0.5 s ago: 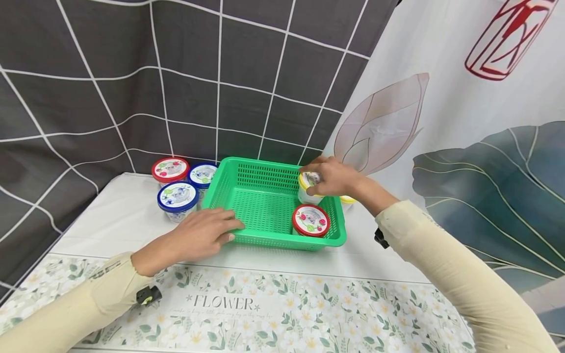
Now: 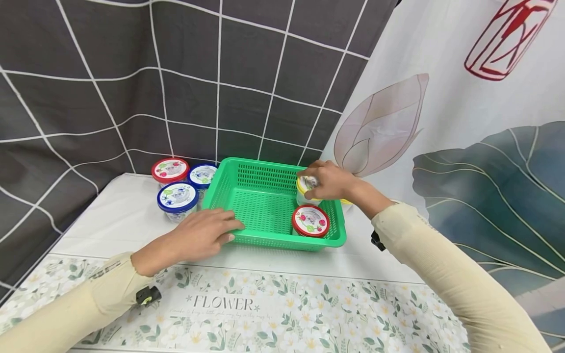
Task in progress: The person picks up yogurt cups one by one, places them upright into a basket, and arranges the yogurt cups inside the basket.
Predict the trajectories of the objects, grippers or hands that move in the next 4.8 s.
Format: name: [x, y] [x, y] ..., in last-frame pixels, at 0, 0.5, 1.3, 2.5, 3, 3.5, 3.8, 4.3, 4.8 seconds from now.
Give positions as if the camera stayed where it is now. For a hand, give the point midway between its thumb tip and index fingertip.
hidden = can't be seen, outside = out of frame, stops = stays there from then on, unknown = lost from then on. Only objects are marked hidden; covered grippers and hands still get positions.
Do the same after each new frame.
right hand: [305, 186] [302, 188] [302, 191] [300, 192] [300, 192] [304, 185] [306, 184] [314, 183] [322, 183]

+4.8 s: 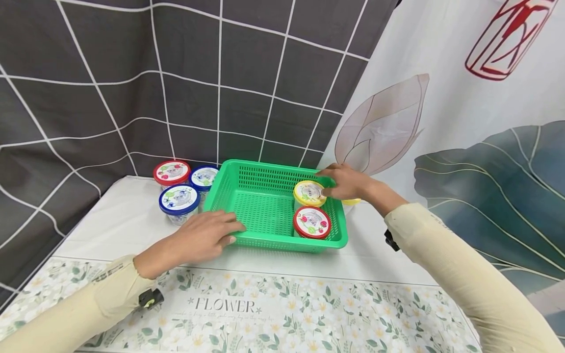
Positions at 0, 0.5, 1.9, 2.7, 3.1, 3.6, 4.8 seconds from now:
right hand: [323, 184] [332, 182] [347, 192] [342, 192] [342, 192] [344, 192] [352, 194]

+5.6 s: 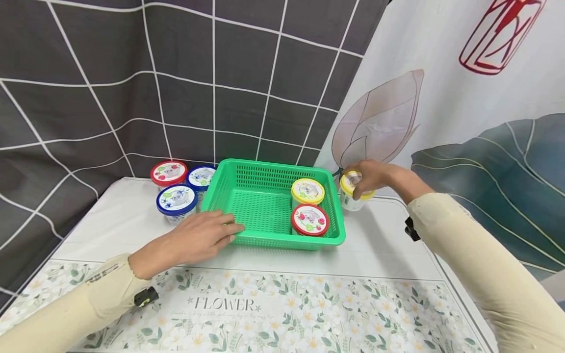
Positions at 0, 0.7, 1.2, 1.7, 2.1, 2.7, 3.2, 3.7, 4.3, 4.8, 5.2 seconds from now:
yellow-lidded yogurt cup: [355, 191] [357, 185] [357, 178] [355, 174] [349, 173] [337, 175] [328, 179] [319, 181] [309, 183] [302, 185] [296, 186]
right hand: [353, 185] [355, 180] [355, 174] [354, 169] [348, 168] [337, 170] [328, 174] [319, 178] [310, 178] [300, 181] [295, 182]

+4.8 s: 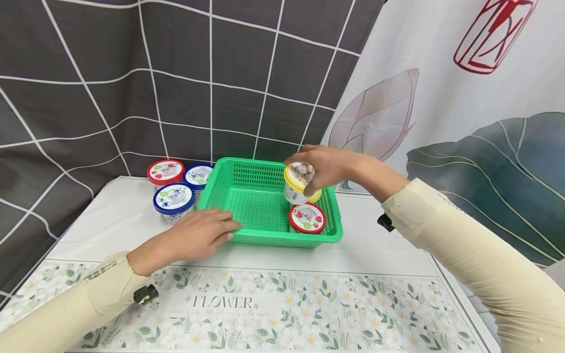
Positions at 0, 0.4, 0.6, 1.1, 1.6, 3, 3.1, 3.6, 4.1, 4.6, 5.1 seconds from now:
yellow-lidded yogurt cup: [299, 183] [294, 184] [289, 186] [281, 192] [275, 200] [263, 213] [264, 214] [265, 215] stops
left hand: [239, 233] [238, 233] [239, 234] [239, 233] [239, 233] [239, 234] [240, 233] [239, 233] [239, 233] [236, 216] [209, 191]
right hand: [298, 179] [293, 181] [288, 182] [279, 188] [274, 196] [262, 215] [263, 215] [263, 218] [262, 216] [269, 210] [308, 222]

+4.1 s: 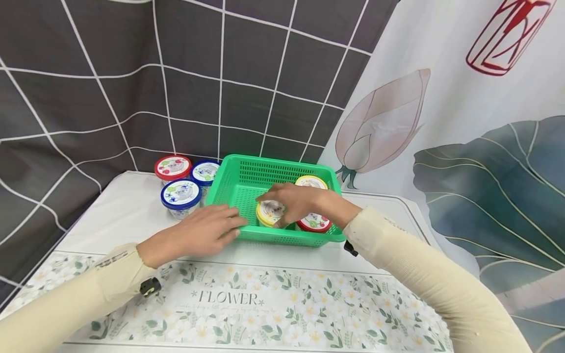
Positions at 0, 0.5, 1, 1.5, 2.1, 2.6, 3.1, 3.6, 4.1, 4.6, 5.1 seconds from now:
left hand: [246, 230] [243, 213] [217, 188] [201, 188] [202, 191] [199, 196] [199, 197] [200, 197] [199, 198] [198, 199] [199, 193]
right hand: [268, 214] [277, 208] [316, 221] [329, 241] [328, 238] [329, 238] [328, 238] [323, 238] stops

